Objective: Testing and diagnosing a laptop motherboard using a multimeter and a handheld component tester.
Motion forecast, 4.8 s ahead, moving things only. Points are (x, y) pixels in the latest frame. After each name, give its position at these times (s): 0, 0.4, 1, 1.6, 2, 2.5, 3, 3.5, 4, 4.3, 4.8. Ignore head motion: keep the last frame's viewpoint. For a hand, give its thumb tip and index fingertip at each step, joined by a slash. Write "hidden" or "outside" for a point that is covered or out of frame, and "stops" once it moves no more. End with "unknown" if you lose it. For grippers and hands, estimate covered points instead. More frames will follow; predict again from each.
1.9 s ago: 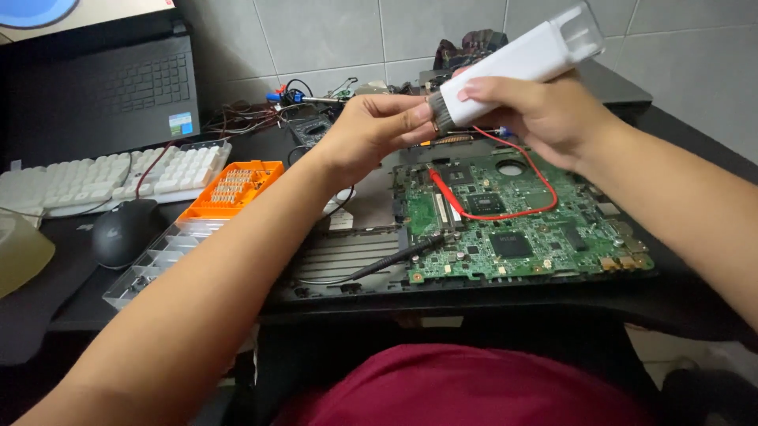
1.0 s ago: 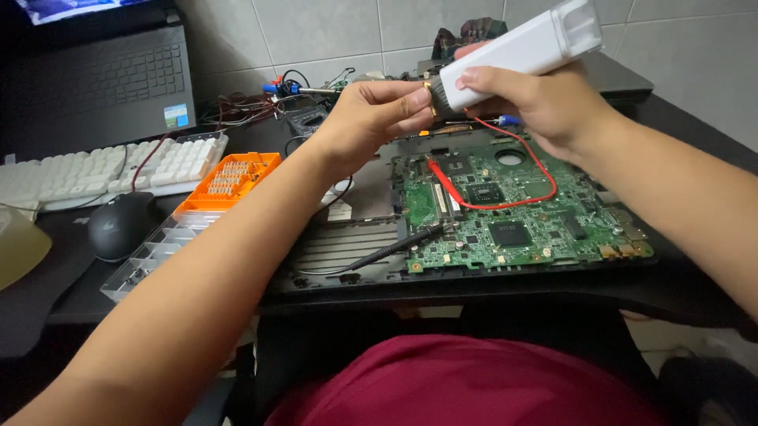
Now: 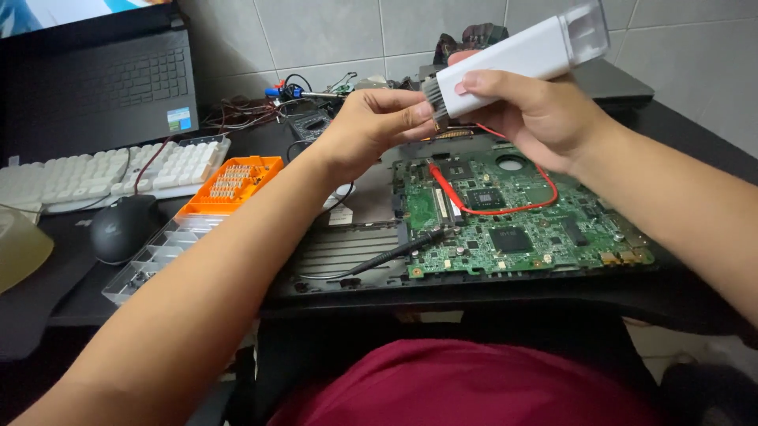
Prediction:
small circuit board: (431, 111) (433, 104) (430, 101) (427, 103) (430, 102) (429, 99) (429, 95) (434, 98) (434, 95) (434, 100) (434, 90)
left hand: (430, 110)/(442, 101) (429, 107)/(443, 99) (429, 110)/(440, 103) (427, 107)/(439, 95) (427, 108)/(439, 101) (427, 104)/(438, 97) (427, 102)/(440, 92) (430, 101)/(441, 90) (433, 96)/(439, 85) stops
right hand: (467, 84)/(451, 64) (468, 82)/(458, 63) (466, 86)/(453, 70) (464, 87)/(451, 75) (463, 88)/(451, 69) (464, 88)/(453, 72) (467, 82)/(453, 68) (472, 77)/(459, 70) (470, 69)/(460, 64) stops

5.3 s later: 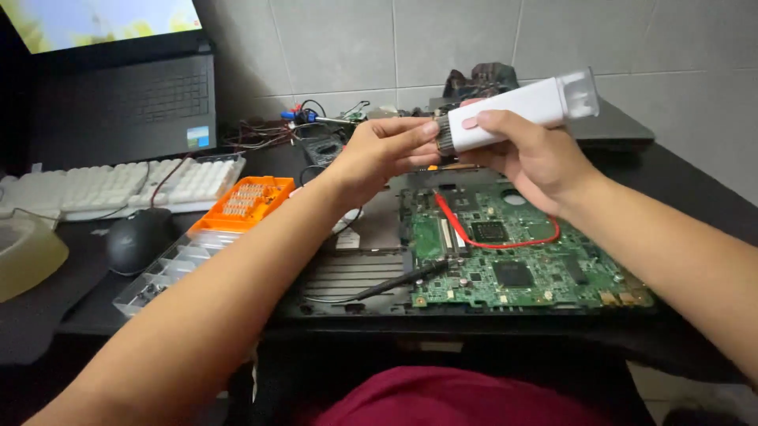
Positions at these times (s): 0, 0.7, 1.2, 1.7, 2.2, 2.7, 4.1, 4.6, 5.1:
small circuit board: (438, 128) (435, 133) (437, 139) (441, 142) (439, 137) (438, 136) (437, 136) (438, 140) (441, 145)
left hand: (434, 128)/(436, 124) (434, 130)/(439, 124) (435, 135)/(441, 131) (439, 136)/(445, 131) (435, 134)/(441, 126) (432, 135)/(444, 131) (431, 135)/(443, 131) (434, 139)/(446, 133) (435, 144)/(446, 136)
right hand: (477, 114)/(462, 107) (474, 117)/(475, 106) (477, 119)/(476, 108) (477, 113)/(476, 102) (478, 118)/(472, 108) (478, 125)/(466, 123) stops

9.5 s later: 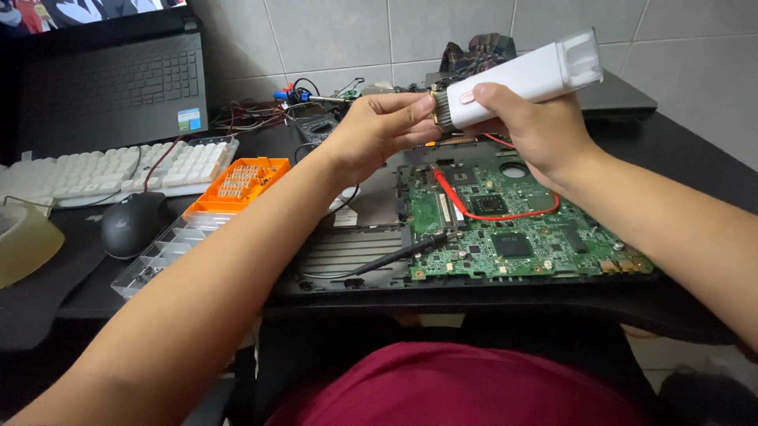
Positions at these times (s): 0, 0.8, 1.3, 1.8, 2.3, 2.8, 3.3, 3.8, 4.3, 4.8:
white cleaning brush: (519, 80) (523, 81) (523, 83) (538, 72) (522, 83) (517, 84) (513, 84) (519, 82) stops
left hand: (429, 105)/(443, 100) (431, 106)/(445, 100) (430, 107)/(444, 103) (428, 92)/(423, 104) (429, 107)/(430, 102) (427, 104)/(435, 87) (426, 102)/(436, 97) (427, 103)/(437, 99) (431, 106)/(442, 105) (434, 110)/(443, 107)
right hand: (476, 91)/(475, 87) (478, 93)/(470, 97) (479, 94)/(469, 94) (493, 78)/(488, 83) (474, 92)/(470, 81) stops

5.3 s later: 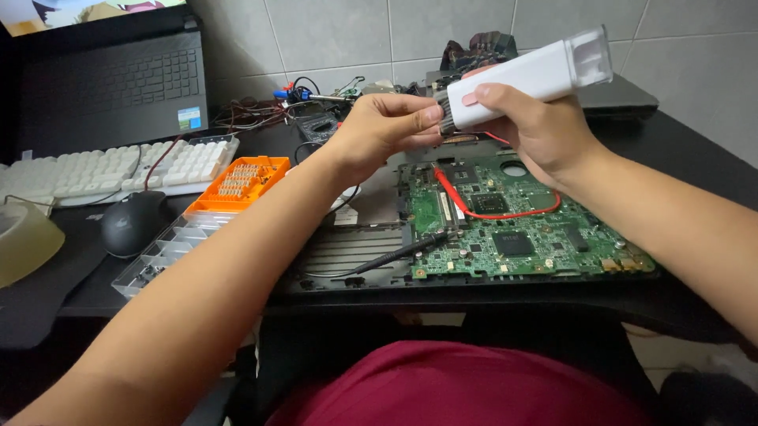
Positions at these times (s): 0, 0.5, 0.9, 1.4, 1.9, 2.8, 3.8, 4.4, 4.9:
white cleaning brush: (525, 79) (533, 93) (501, 87) (496, 50) (482, 35) (664, 176) (668, 188) stops
small circuit board: (441, 114) (429, 97) (441, 109) (426, 103) hidden hidden (401, 118) stops
red multimeter probe: (451, 191) (451, 191) (451, 191) (451, 191) (451, 191) (455, 193) (318, 139) hidden hidden
black multimeter probe: (404, 251) (404, 251) (404, 251) (404, 251) (404, 251) (404, 251) (404, 251) (436, 239) (422, 230)
left hand: (438, 114)/(447, 109) (421, 80)/(426, 95) (436, 99)/(439, 101) (428, 94)/(435, 99) (433, 115)/(432, 134) (457, 169)/(460, 162) (313, 104)/(313, 125) (432, 239)/(423, 210) (348, 220)/(360, 193)
right hand: (477, 92)/(468, 85) (512, 65)/(509, 65) (478, 117)/(468, 101) (486, 81)/(490, 72) (462, 57)/(477, 50) (609, 182)/(647, 164) (619, 122)/(630, 133) (609, 185)/(586, 193) (611, 201)/(591, 199)

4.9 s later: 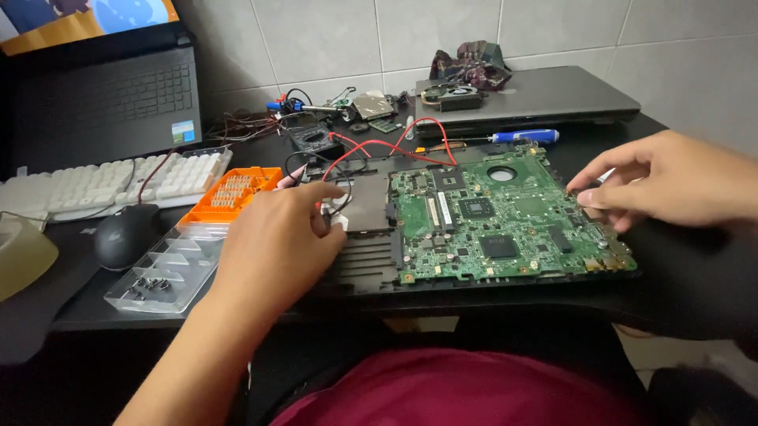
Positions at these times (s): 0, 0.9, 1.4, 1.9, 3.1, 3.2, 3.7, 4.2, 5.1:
red multimeter probe: hidden (309, 216) (309, 216) (309, 216) (309, 216) (309, 216) (327, 203) (321, 171) (380, 127)
black multimeter probe: (402, 234) (368, 217) stops
green laptop motherboard: (508, 217) (504, 179) (412, 107) (293, 101) (568, 214) (548, 211) (537, 207) (501, 216) (491, 218)
left hand: (331, 225)/(343, 199) (435, 277)/(420, 220) (417, 210)/(393, 113) (267, 125)/(271, 117) (319, 145)/(324, 141) (339, 143)/(341, 122) (340, 149)/(337, 154) (323, 101)/(324, 112) (413, 55)/(393, 81)
right hand: (585, 201)/(567, 199) (592, 98)/(564, 94) outside (484, 118)/(440, 118) (575, 153)/(581, 155) (560, 158)/(555, 167) (545, 157)/(533, 170) (511, 171)/(536, 156) (404, 130)/(408, 135)

